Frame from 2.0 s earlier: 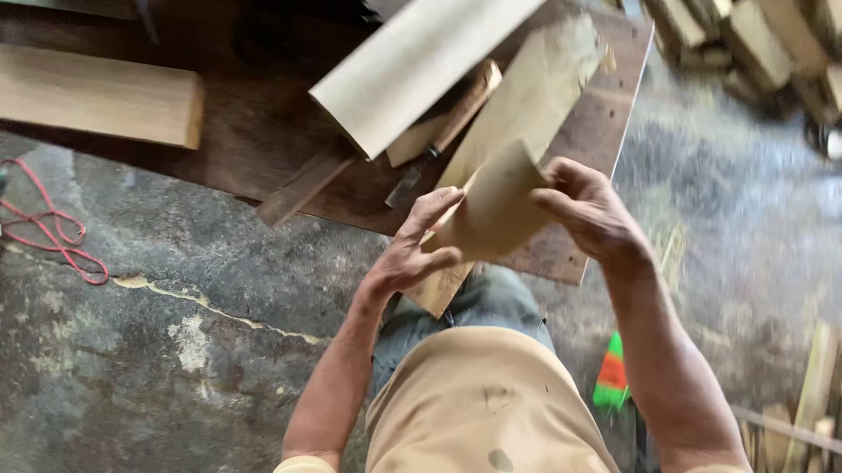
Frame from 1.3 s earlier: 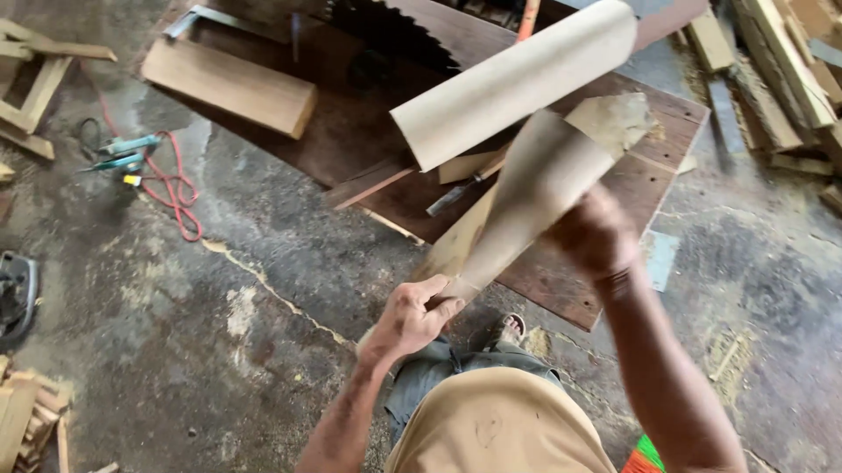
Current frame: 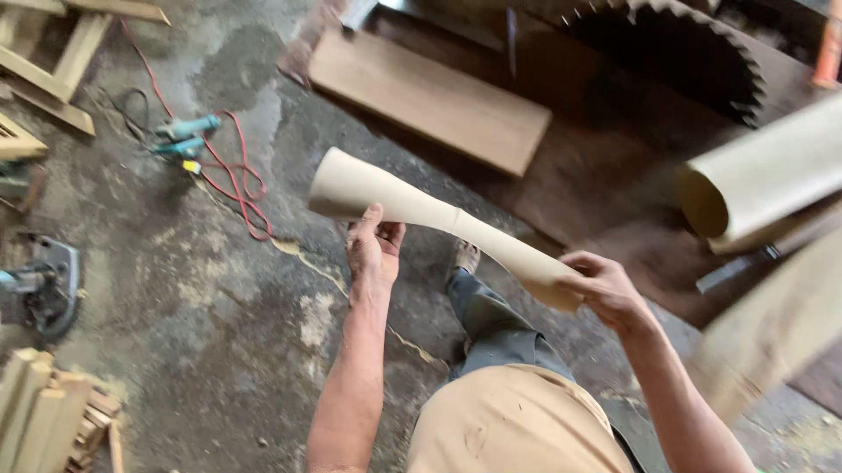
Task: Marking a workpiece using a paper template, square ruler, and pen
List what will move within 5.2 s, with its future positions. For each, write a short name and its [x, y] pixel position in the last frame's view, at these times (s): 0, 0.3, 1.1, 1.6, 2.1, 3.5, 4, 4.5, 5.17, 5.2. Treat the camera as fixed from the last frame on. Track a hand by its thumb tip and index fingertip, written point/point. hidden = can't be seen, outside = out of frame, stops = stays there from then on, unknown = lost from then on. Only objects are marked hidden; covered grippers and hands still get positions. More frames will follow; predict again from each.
curved beige paper template: [450, 221] [423, 120] [426, 81] [430, 84] [430, 87] [430, 87] [431, 85] [431, 77] stops
left hand: [376, 202]/[371, 201] [330, 107]/[330, 112] [332, 70]/[317, 43] [331, 71]/[322, 43] [326, 68]/[322, 44] [323, 73]/[323, 47] [322, 75]/[321, 46] [316, 41]/[320, 44] [325, 34]/[328, 47] [325, 34]/[328, 47]
right hand: [555, 280]/[560, 264] [534, 159]/[544, 145] [514, 132]/[531, 131] [452, 106]/[468, 93] [463, 116]/[468, 89] [460, 101]/[483, 93] [462, 107]/[485, 101] stops

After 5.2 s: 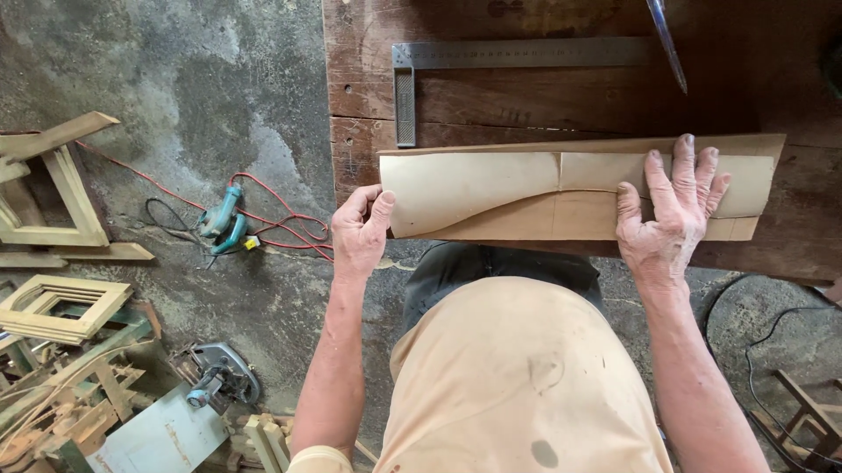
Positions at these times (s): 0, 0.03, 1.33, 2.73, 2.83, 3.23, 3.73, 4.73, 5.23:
curved beige paper template: [559, 172] [559, 172] [559, 172] [663, 164] [668, 162] [660, 159] [630, 151] [597, 144] [590, 143]
left hand: [389, 196]/[392, 195] [389, 196]/[391, 195] [379, 189]/[388, 200] [523, 182]/[520, 196] [527, 184]/[522, 203] [532, 185]/[524, 209] [507, 185]/[499, 205] [503, 169]/[489, 187] [501, 180]/[493, 155]
right hand: [623, 183]/[649, 153] [623, 183]/[649, 154] [621, 184]/[649, 154] [810, 179]/[753, 104] [796, 173]/[746, 108] [736, 149]/[699, 91] [668, 135]/[678, 114] [690, 139]/[657, 111] [609, 162]/[615, 147]

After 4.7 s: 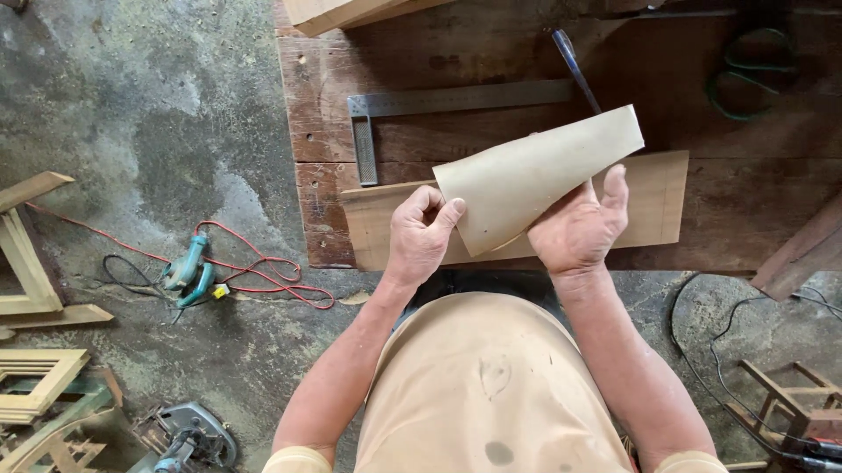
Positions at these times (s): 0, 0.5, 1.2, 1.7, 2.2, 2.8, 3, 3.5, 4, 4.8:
curved beige paper template: [533, 175] [531, 172] [553, 172] [469, 187] [474, 205] [480, 203] [480, 202] [478, 204] [478, 207] [488, 212]
left hand: [458, 201]/[447, 218] [457, 211]/[448, 190] [445, 203]/[446, 202] [321, 199]/[323, 193] [321, 234]/[318, 235] [331, 235]/[325, 236] [329, 233]/[325, 234] [327, 230]/[323, 230] [325, 232]/[321, 232] [338, 241]/[327, 238]
right hand: [603, 166]/[573, 146] [551, 187]/[555, 173] [549, 204]/[562, 175] [590, 220]/[609, 148] [557, 226]/[552, 183] [567, 232]/[569, 190] [562, 236]/[570, 192] [533, 234]/[576, 191] [535, 228]/[566, 198] [555, 232]/[574, 201]

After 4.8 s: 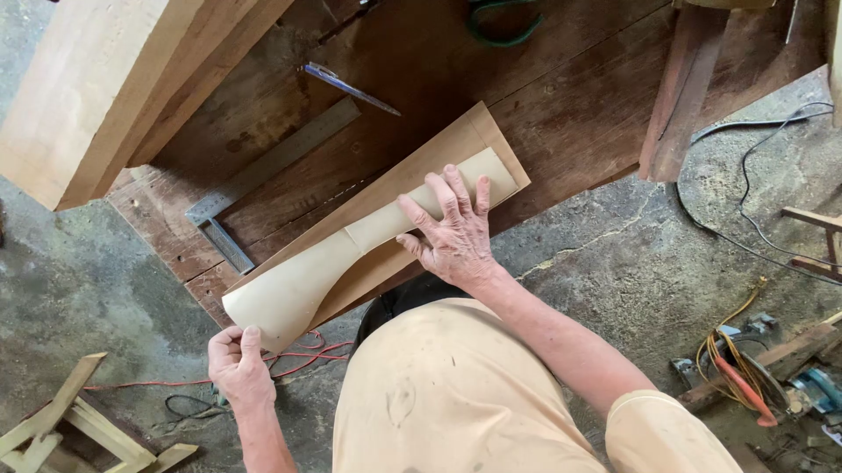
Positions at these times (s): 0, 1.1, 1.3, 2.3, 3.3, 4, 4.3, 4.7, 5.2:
left hand: [250, 328]/[241, 329] [259, 325]/[250, 328] [259, 326]/[251, 329] [256, 316]/[251, 328] [256, 315]/[248, 324] [255, 315]/[241, 331] [270, 327]/[256, 308] [307, 307]/[291, 285] [280, 339]/[272, 326]
right hand: [397, 236]/[401, 198] [403, 232]/[409, 193] [404, 231]/[408, 193] [399, 223]/[409, 187] stops

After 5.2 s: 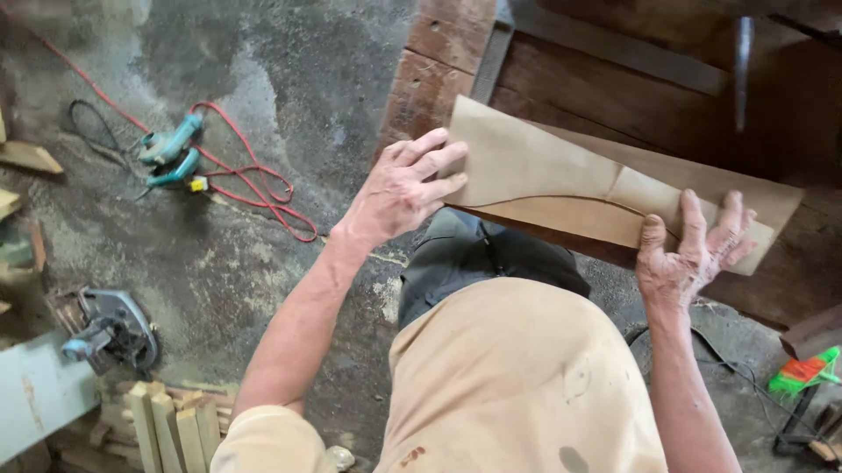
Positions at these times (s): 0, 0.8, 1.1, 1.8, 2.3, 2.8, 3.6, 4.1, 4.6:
left hand: [443, 195]/[464, 181] [456, 199]/[469, 185] [450, 202]/[459, 183] [449, 206]/[459, 184] [541, 225]/[562, 175] [551, 195]/[542, 167] [550, 187]/[619, 172] [559, 181]/[627, 168] [567, 176]/[632, 167]
right hand: [651, 218]/[683, 196] [648, 217]/[692, 195] [658, 214]/[694, 193] [664, 212]/[688, 191] [650, 208]/[669, 194] [648, 211]/[656, 196] [619, 235]/[639, 193] [684, 227]/[690, 210] [630, 195]/[714, 217]

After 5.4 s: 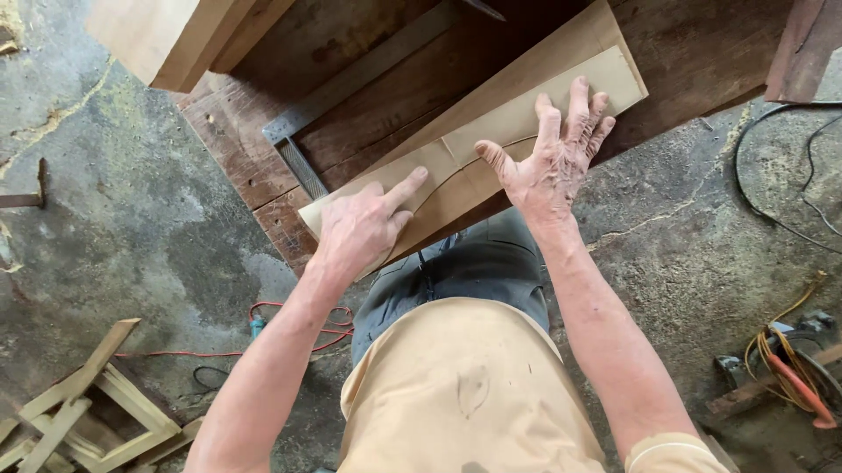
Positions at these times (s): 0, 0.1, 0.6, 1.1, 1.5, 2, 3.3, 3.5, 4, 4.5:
curved beige paper template: [453, 152] [452, 151] [465, 156] [471, 149] stops
left hand: [410, 216]/[418, 171] [410, 216]/[419, 170] [421, 214]/[454, 159] [409, 219]/[442, 165] [413, 209]/[452, 164] stops
right hand: [477, 149]/[543, 96] [478, 147]/[544, 96] [482, 151]/[546, 100] [503, 138]/[550, 104] [492, 158]/[523, 102] [492, 157]/[528, 105] [488, 165]/[523, 108] [487, 166]/[524, 109] [492, 149]/[526, 108] [495, 147]/[528, 107]

